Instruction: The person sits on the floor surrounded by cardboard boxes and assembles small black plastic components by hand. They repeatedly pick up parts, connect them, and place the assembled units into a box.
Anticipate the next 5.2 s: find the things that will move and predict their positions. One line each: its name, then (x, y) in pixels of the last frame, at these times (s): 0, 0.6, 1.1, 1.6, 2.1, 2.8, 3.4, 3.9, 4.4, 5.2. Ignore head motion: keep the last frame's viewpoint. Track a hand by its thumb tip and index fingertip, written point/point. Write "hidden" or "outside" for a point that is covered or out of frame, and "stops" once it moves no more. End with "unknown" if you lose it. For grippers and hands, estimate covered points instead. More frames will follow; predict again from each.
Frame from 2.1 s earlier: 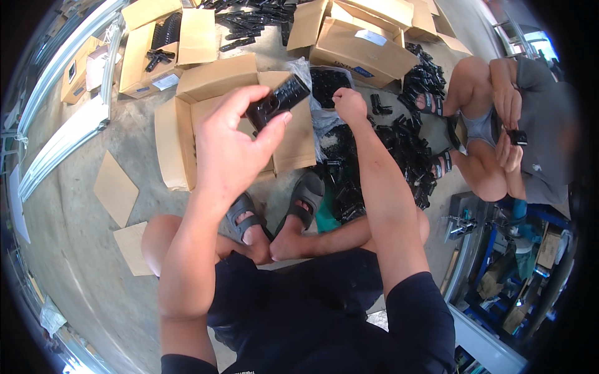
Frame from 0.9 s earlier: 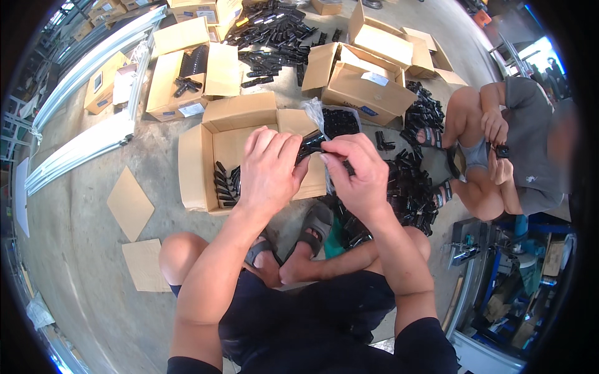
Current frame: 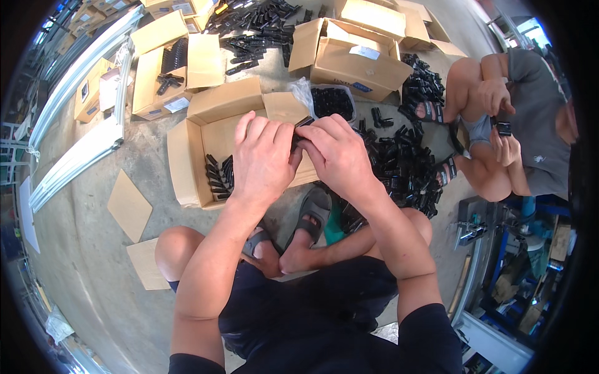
black elbow pipe connector: (301, 131) (307, 134) (310, 145) (296, 137) (283, 134) (284, 130) (280, 138) (284, 130) (288, 137) (306, 131)
left hand: (294, 146)/(291, 130) (306, 147)/(299, 123) (302, 141)/(298, 123) (284, 123)/(286, 113) (266, 121)/(269, 113) (266, 118)/(272, 111) (261, 124)/(265, 117) (264, 117)/(269, 110) (272, 128)/(273, 117) (296, 130)/(290, 115)
right hand: (309, 144)/(305, 129) (320, 134)/(314, 112) (313, 130)/(310, 116) (343, 147)/(344, 145) (329, 165)/(330, 164) (331, 156)/(331, 155) (331, 163)/(330, 163) (328, 157)/(329, 157) (323, 119)/(320, 112) (315, 129)/(310, 129)

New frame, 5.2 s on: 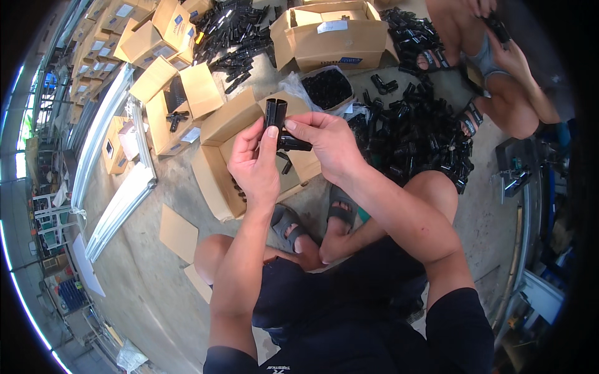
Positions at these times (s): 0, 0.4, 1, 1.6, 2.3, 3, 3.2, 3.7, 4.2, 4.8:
black elbow pipe connector: (282, 128) (280, 130) (278, 130) (281, 130) (279, 129) (281, 128) (281, 127) (280, 126) (271, 127) (418, 132)
left hand: (271, 131)/(264, 119) (269, 133)/(262, 122) (270, 133)/(262, 122) (270, 134)/(264, 122) (268, 135)/(263, 123) (270, 134)/(264, 122) (270, 134)/(264, 122) (270, 135)/(263, 123) (263, 135)/(258, 122) (237, 132)/(252, 123)
right hand: (288, 124)/(287, 125) (288, 127)/(285, 129) (286, 128)/(288, 129) (290, 129)/(291, 129) (289, 132)/(292, 129) (289, 133)/(292, 129) (290, 133)/(293, 128) (291, 132)/(294, 129) (281, 143)/(284, 133) (420, 138)/(426, 134)

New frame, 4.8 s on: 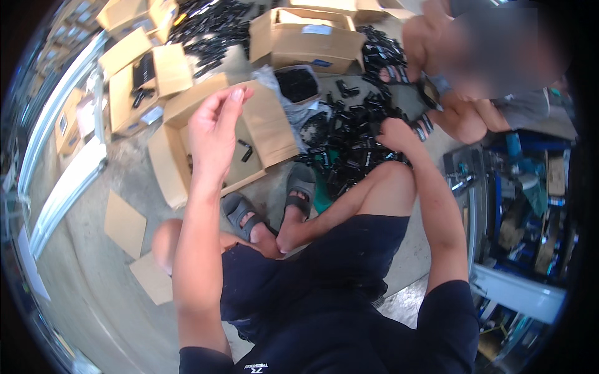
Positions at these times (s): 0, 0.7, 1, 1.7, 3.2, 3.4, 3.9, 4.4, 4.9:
black elbow pipe connector: hidden hidden (214, 158) (171, 120) (245, 111) (253, 113) (278, 118) (274, 109) (276, 104)
left hand: (234, 92)/(244, 90) (109, 120)/(114, 105) (105, 116)/(110, 102) (167, 124)/(155, 107) (224, 95)/(247, 91) (237, 97)/(252, 95) (282, 131)/(276, 105) (271, 117)/(270, 105) (276, 115)/(272, 104)
right hand: (378, 134)/(384, 132) (226, 158)/(226, 154) (217, 154)/(215, 151) (173, 104)/(181, 110) (276, 116)/(272, 105) (282, 123)/(271, 108) (287, 120)/(278, 99) (283, 106)/(275, 89) (286, 95)/(284, 89)

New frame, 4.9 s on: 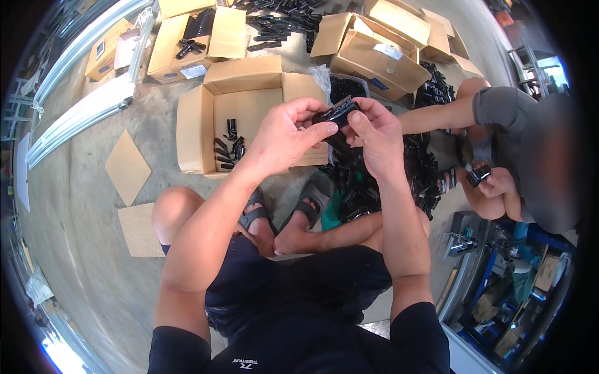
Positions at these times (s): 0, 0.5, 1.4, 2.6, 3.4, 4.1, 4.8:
black elbow pipe connector: (336, 116) (336, 125) (338, 123) (301, 87) (301, 93) (323, 110) (324, 110)
left hand: (333, 127)/(331, 114) (331, 137)/(331, 120) (329, 138)/(330, 119) (301, 101)/(293, 77) (294, 107)/(292, 84) (314, 125)/(313, 102) (321, 124)/(315, 102)
right hand: (350, 112)/(348, 103) (346, 115)/(347, 106) (344, 130)/(347, 106) (346, 106)/(347, 106) (356, 71)/(356, 66) (331, 121)/(330, 112) (342, 116)/(349, 85)

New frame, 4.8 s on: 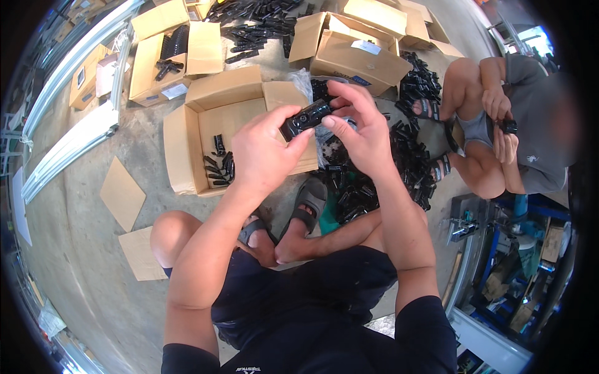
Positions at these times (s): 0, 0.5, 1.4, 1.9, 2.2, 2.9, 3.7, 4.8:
black elbow pipe connector: (306, 119) (309, 122) (293, 114) (262, 105) (256, 103) (282, 120) (293, 123) (295, 125)
left hand: (305, 134)/(296, 112) (310, 133)/(305, 109) (278, 104)/(280, 91) (241, 94)/(250, 85) (233, 91)/(246, 83) (273, 113)/(271, 102) (287, 116)/(282, 107) (290, 117)/(284, 107)
right hand: (325, 123)/(328, 90) (323, 123)/(315, 102) (340, 119)/(343, 120) (329, 148)/(328, 146) (329, 147)/(328, 147) (307, 118)/(302, 115) (301, 117)/(296, 120) (303, 122)/(299, 125)

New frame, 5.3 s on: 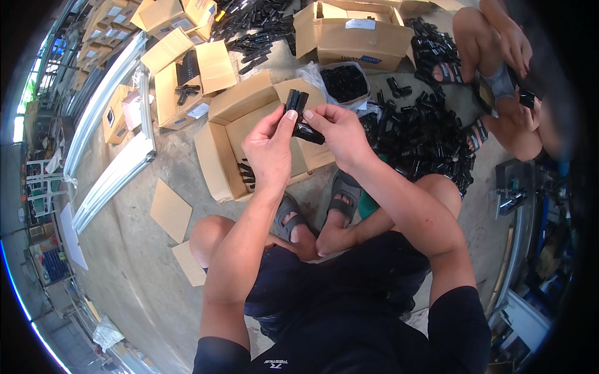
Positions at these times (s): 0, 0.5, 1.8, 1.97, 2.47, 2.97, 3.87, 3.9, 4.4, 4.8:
black elbow pipe connector: (300, 119) (303, 119) (307, 113) (307, 114) (308, 114) (309, 113) (293, 121) (294, 122) (315, 116) (318, 116)
left hand: (290, 114)/(286, 106) (291, 113)/(288, 104) (295, 112)/(292, 102) (296, 112)/(293, 102) (297, 113)/(293, 102) (297, 114)/(293, 102) (280, 108)/(292, 113) (282, 108)/(293, 113) (313, 134)/(306, 104) (311, 137)/(309, 110)
right hand: (306, 114)/(305, 119) (308, 114)/(308, 117) (313, 111)/(314, 115) (314, 111)/(314, 114) (313, 112)/(314, 114) (314, 114)/(316, 114) (316, 145)/(288, 129) (315, 145)/(290, 126) (323, 130)/(318, 97) (325, 129)/(320, 106)

